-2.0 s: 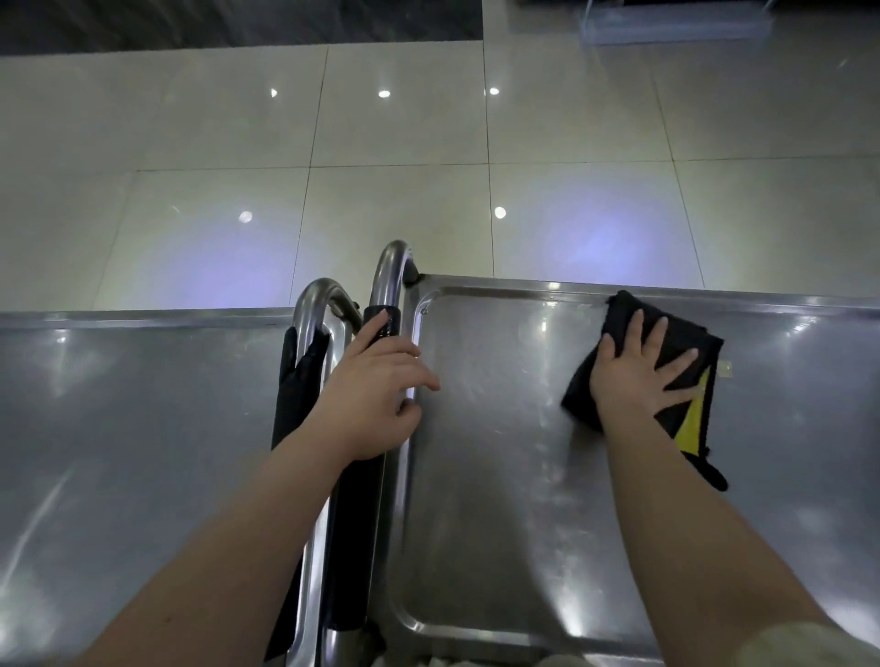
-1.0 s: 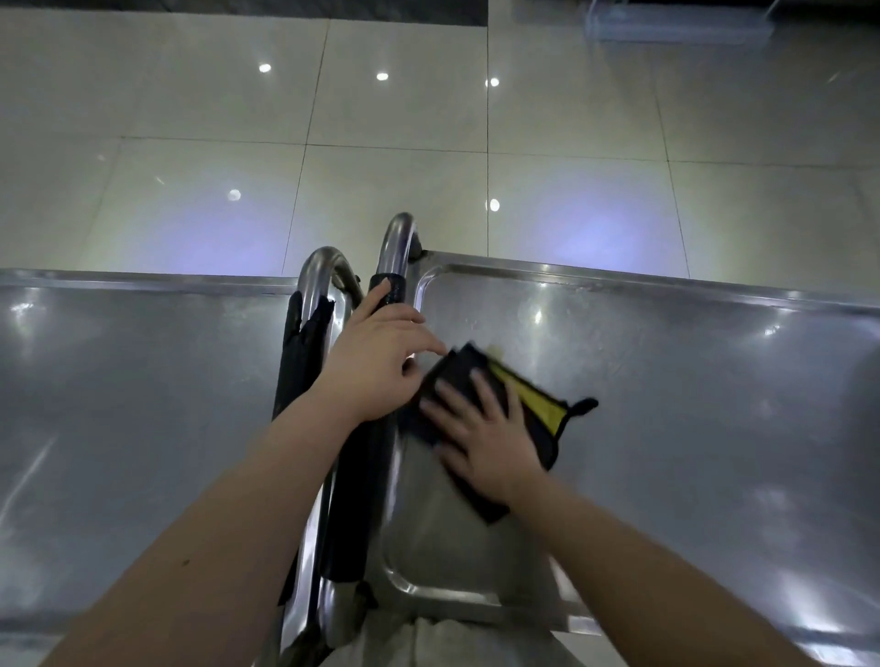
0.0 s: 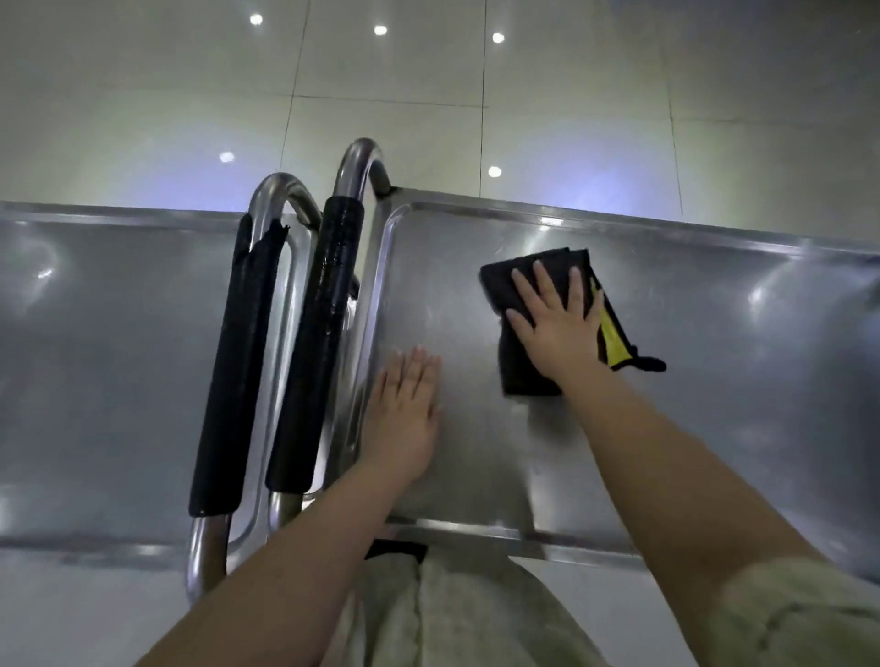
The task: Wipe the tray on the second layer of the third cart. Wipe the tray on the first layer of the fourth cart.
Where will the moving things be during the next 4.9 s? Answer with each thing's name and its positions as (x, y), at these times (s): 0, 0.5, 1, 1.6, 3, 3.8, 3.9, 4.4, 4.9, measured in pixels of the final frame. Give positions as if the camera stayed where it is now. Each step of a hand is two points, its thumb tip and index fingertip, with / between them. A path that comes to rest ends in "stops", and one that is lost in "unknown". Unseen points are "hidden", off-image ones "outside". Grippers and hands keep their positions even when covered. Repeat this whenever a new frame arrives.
black and yellow cleaning cloth: (553, 320) (570, 482) (648, 494) (415, 470) outside outside outside (709, 569) (710, 508)
left hand: (436, 398)/(430, 350) (436, 403)/(431, 356) (441, 397)/(434, 356) (439, 458)/(431, 404) outside outside outside (689, 555)/(694, 542) (686, 479)/(686, 455)
right hand: (514, 307)/(523, 269) (522, 487)/(526, 438) (609, 456)/(650, 429) (464, 495)/(499, 455) outside outside outside (759, 578)/(745, 555) (727, 504)/(741, 481)

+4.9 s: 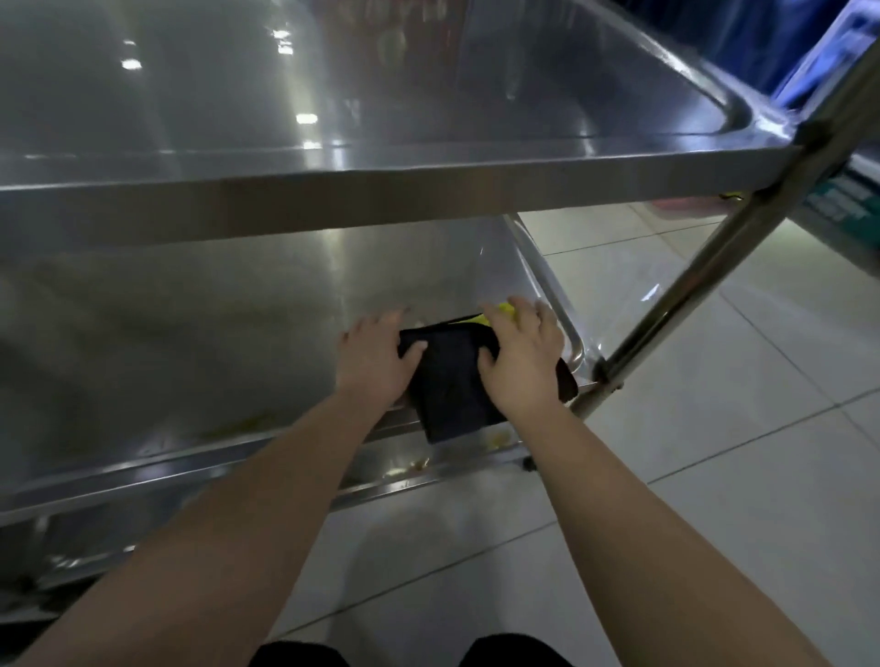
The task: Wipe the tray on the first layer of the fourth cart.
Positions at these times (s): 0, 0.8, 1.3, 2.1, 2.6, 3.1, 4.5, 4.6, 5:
black and yellow cleaning cloth: (474, 371) (502, 332) (441, 336) (515, 301) (505, 283) (483, 263) (399, 267) (421, 262) (421, 262)
left hand: (419, 338)/(408, 306) (385, 330)/(382, 300) (361, 306)/(359, 278) (352, 308)/(354, 280) (357, 279)/(355, 250) (346, 278)/(338, 246) (173, 312)/(170, 279) (131, 320)/(123, 290) (213, 298)/(209, 269)
right hand: (489, 351)/(487, 307) (441, 311)/(477, 278) (382, 333)/(400, 290) (458, 290)/(483, 261) (448, 270)/(474, 242) (435, 255)/(448, 227) (347, 262)/(364, 235) (370, 251)/(390, 228) (368, 253)/(387, 229)

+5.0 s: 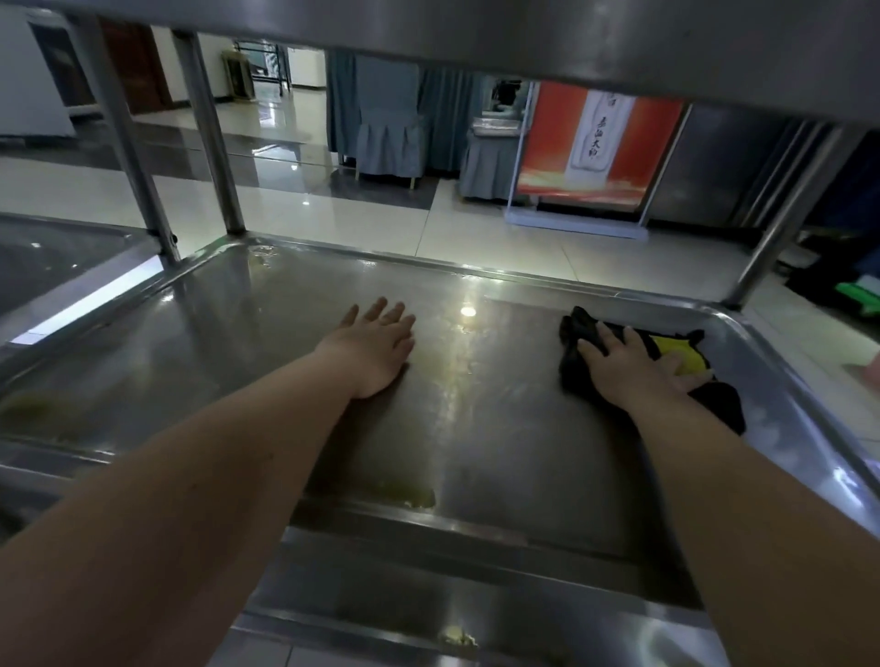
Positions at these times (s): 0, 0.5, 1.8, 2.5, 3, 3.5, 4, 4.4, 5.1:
black and yellow cleaning cloth: (643, 369) (546, 346) (600, 416) (598, 478) (333, 445) (387, 431) (279, 414) (191, 394) (280, 378)
left hand: (410, 337)/(413, 310) (403, 342)/(411, 313) (389, 338)/(404, 312) (247, 380)/(276, 344) (238, 382)/(272, 344) (240, 365)/(267, 332) (288, 362)/(307, 326) (265, 376)/(271, 340) (345, 376)/(357, 345)
right hand: (581, 340)/(604, 323) (485, 316)/(514, 300) (528, 373)/(566, 351) (509, 429)/(555, 398) (242, 434)/(293, 385) (304, 395)/(359, 359) (317, 373)/(331, 335) (355, 388)/(384, 359) (373, 380)/(389, 353)

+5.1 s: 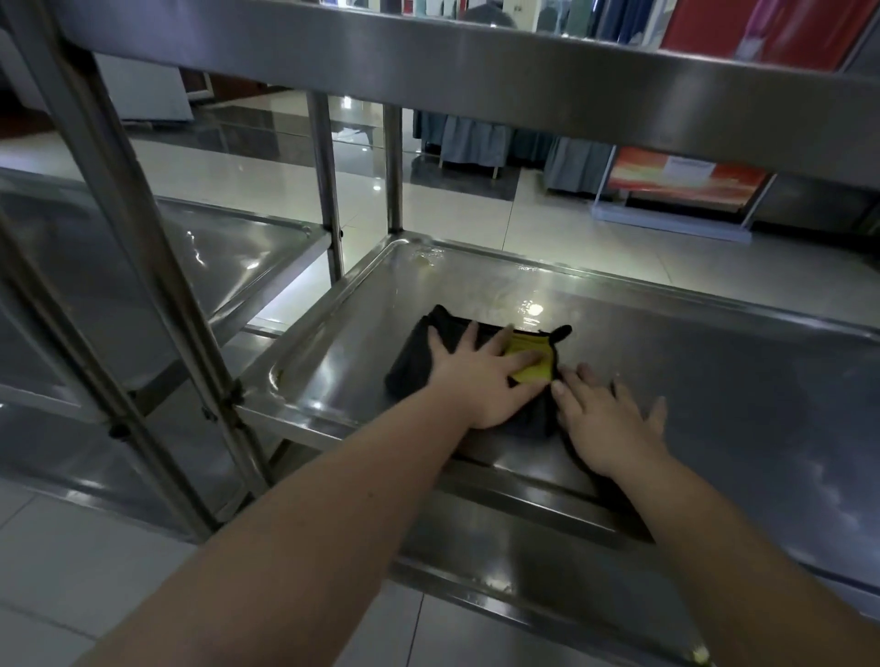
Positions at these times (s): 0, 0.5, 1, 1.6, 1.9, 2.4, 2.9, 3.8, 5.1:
black and yellow cleaning cloth: (474, 374) (369, 328) (571, 337) (568, 337) (567, 334) (502, 311) (484, 299) (413, 282) (520, 413)
left hand: (541, 380)/(540, 350) (433, 326)/(429, 304) (642, 347)/(638, 324) (624, 338)/(603, 301) (627, 341)/(617, 302) (555, 318)/(539, 285) (540, 305)/(521, 277) (468, 282)/(446, 258) (602, 435)/(570, 376)
right hand: (561, 385)/(564, 360) (594, 377)/(628, 347) (608, 380)/(658, 344) (627, 336)/(633, 316) (630, 329)/(643, 307) (608, 343)/(618, 319) (600, 348)/(622, 319) (595, 348)/(617, 323) (587, 403)/(573, 380)

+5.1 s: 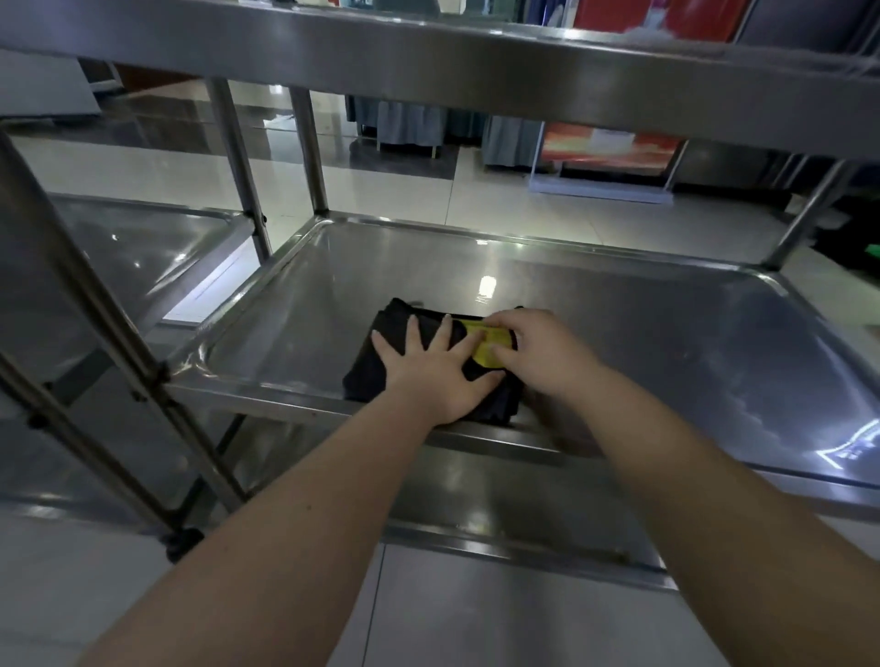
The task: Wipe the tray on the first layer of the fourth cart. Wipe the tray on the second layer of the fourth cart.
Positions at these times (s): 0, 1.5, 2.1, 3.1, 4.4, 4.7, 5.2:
black and yellow cleaning cloth: (435, 363) (457, 374) hidden hidden outside outside outside
left hand: (502, 371)/(478, 326) (414, 366)/(408, 349) unknown
right hand: (490, 347)/(479, 328) (517, 384)/(524, 385) unknown

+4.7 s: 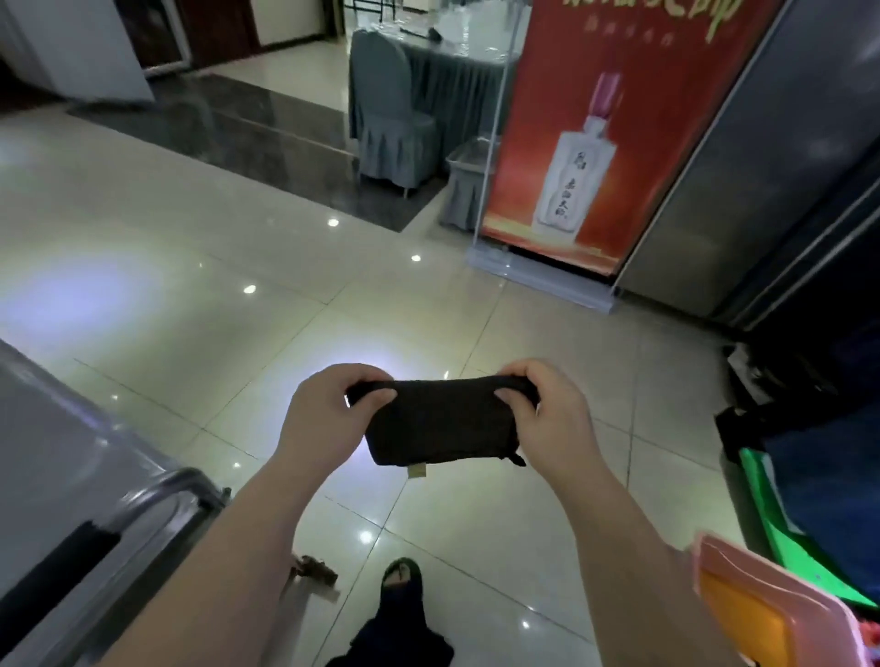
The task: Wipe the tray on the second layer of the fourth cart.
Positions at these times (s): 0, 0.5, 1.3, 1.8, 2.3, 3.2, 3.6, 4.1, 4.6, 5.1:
black and yellow cleaning cloth: (441, 419) (353, 235) (180, 228) (60, 236) (104, 311) (32, 388) (27, 397) (32, 440) (70, 439) (48, 415)
left hand: (386, 392)/(394, 389) (315, 232)/(318, 222) (152, 246)/(148, 239) (48, 258)/(38, 251) (91, 332)/(88, 334) (9, 438)/outside (11, 506)/outside (10, 510)/outside (12, 511)/outside (115, 513)/(89, 530)
right hand: (504, 392)/(496, 383) (391, 221)/(382, 210) (185, 206)/(177, 201) (66, 219)/(52, 209) (81, 296)/(81, 304) (33, 388)/(23, 393) (31, 418)/outside (31, 462)/outside (74, 461)/(37, 477) (40, 442)/(6, 446)

